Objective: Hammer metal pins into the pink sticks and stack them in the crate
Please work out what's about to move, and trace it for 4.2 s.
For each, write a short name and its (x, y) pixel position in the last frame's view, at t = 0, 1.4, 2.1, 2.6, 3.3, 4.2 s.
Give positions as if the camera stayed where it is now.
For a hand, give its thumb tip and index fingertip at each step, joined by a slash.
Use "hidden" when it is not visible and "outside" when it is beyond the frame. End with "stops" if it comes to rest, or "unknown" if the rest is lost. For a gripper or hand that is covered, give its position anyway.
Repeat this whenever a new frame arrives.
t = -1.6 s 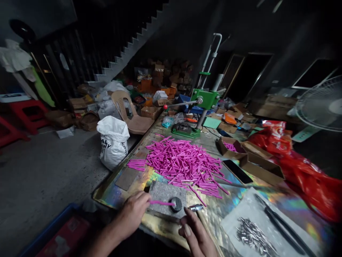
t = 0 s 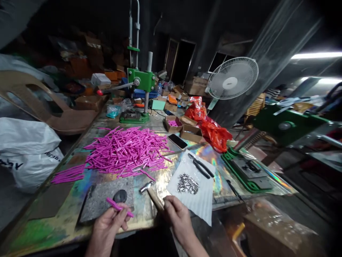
pink stick: (120, 208) (130, 222) (140, 228) (136, 231) (121, 224) (122, 225)
small metal pin: hidden (183, 191) (148, 223) (142, 232) (137, 234) (137, 233)
left hand: (130, 210)/(129, 210) (138, 224)/(138, 226) (146, 233)/(147, 234) (141, 234)/(140, 244) (127, 224)/(128, 223) (130, 226)/(131, 227)
right hand: (166, 200)/(163, 204) (185, 193)/(184, 190) (149, 223)/(153, 231) (141, 229)/(148, 240) (137, 231)/(141, 245) (138, 229)/(140, 243)

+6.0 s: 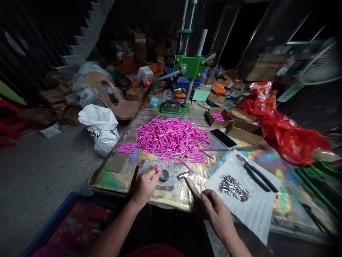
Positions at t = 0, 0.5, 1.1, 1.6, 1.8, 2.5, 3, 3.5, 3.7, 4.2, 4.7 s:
wooden-handled hammer: (193, 190) (195, 186) (189, 170) (187, 170) (187, 169) (191, 189) (190, 186) (191, 186) (191, 185) (193, 188) (193, 188)
pink stick: (158, 171) (161, 172) (162, 172) (162, 173) (162, 174) (131, 172) stops
pink stick: hidden hidden hidden hidden hidden hidden hidden hidden (173, 169) (177, 194) (179, 200)
left hand: (160, 174)/(162, 176) (162, 173)/(163, 179) (161, 173)/(163, 181) (160, 173)/(164, 181) (162, 174)/(164, 182) (130, 174)/(131, 177) (162, 155)/(160, 159) (164, 158)/(164, 161) (177, 175)/(174, 176) (186, 205)/(185, 205) (187, 205)/(184, 209)
right hand: (201, 195)/(201, 198) (199, 194)/(201, 197) (204, 192)/(194, 169) unknown

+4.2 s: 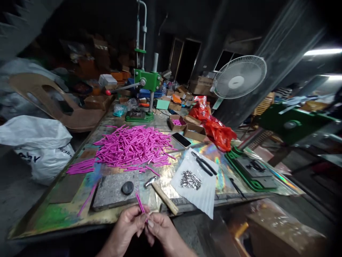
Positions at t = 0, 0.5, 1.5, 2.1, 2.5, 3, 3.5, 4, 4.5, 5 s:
pink stick: (141, 206) (143, 211) (144, 206) (136, 203) (136, 205) (137, 204) (138, 204) (130, 199) (114, 186) (116, 185)
small metal pin: hidden hidden (175, 188) (149, 215) (149, 218) (150, 217) (149, 216) hidden hidden hidden
left hand: (149, 214)/(150, 214) (150, 213)/(149, 219) (150, 208)/(151, 213) (143, 204)/(143, 204) (143, 205)/(143, 206) (143, 205)/(143, 207) (144, 205)/(144, 208) (135, 198)/(135, 201) (120, 186)/(120, 188) (120, 187)/(122, 189)
right hand: (150, 222)/(148, 237) (183, 186)/(182, 189) (176, 189)/(176, 193) (152, 213)/(154, 212) (150, 216)/(153, 214) (151, 214)/(155, 212) (151, 212)/(154, 209) (153, 207)/(153, 204) (159, 209)/(160, 210) (162, 206)/(163, 209)

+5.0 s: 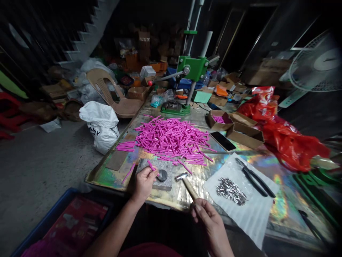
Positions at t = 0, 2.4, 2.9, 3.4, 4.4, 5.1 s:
pink stick: (153, 168) (164, 172) (149, 163) (130, 173) stops
pink stick: (185, 167) (185, 167) (185, 167) (185, 167) (184, 170) (180, 194)
left hand: (156, 171)/(157, 173) (161, 173)/(163, 181) (146, 168)/(149, 173) (125, 177)/(128, 177) (175, 184)/(175, 180) (189, 197)/(186, 202)

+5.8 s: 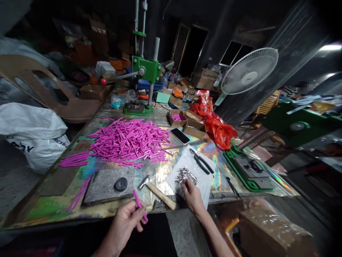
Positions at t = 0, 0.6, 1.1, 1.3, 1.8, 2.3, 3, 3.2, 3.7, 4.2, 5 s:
wooden-handled hammer: (159, 193) (159, 193) (159, 193) (159, 193) (159, 193) (159, 193) (159, 193) (159, 193) (159, 193) (155, 194) (152, 187)
pink stick: (140, 206) (134, 201) (129, 205) (130, 205) (131, 206) (130, 206) (134, 206) (131, 205) (107, 189) (108, 182) (121, 183)
small metal pin: (183, 182) (151, 211) (141, 221) (141, 222) (141, 223) (140, 224) (143, 222) hidden hidden hidden hidden
left hand: (147, 205)/(146, 212) (140, 203)/(140, 205) (135, 205)/(135, 207) (135, 206)/(136, 208) (136, 207)/(137, 210) (136, 206)/(136, 210) (138, 208)/(138, 212) (136, 206)/(137, 209) (113, 191)/(113, 193) (112, 184)/(112, 187) (117, 186)/(122, 192)
right hand: (182, 184)/(183, 187) (153, 210)/(156, 210) (144, 218)/(148, 219) (144, 221)/(148, 220) (144, 222)/(148, 221) (143, 223)/(148, 220) (145, 219)/(150, 212) (143, 215)/(149, 207) (150, 208)/(151, 207) (160, 197)/(160, 196) (154, 199)/(158, 199)

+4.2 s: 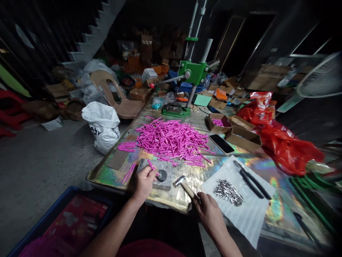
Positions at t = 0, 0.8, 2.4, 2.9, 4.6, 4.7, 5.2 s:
wooden-handled hammer: (190, 193) (192, 184) (192, 185) (188, 187) (206, 185) stops
pink stick: (153, 168) (163, 172) (141, 161) (128, 171) hidden hidden hidden
left hand: (157, 170)/(157, 172) (161, 173)/(165, 179) (139, 167)/(142, 172) (127, 175)/(128, 176) (185, 193)/(181, 195) (182, 194)/(177, 195) (184, 199)/(178, 196)
right hand: (196, 198)/(195, 197) (195, 196)/(199, 198) (196, 191)/(191, 184) (194, 195)/(193, 193) (187, 197)/(186, 204) (202, 194)/(198, 199) (224, 193)/(220, 195)

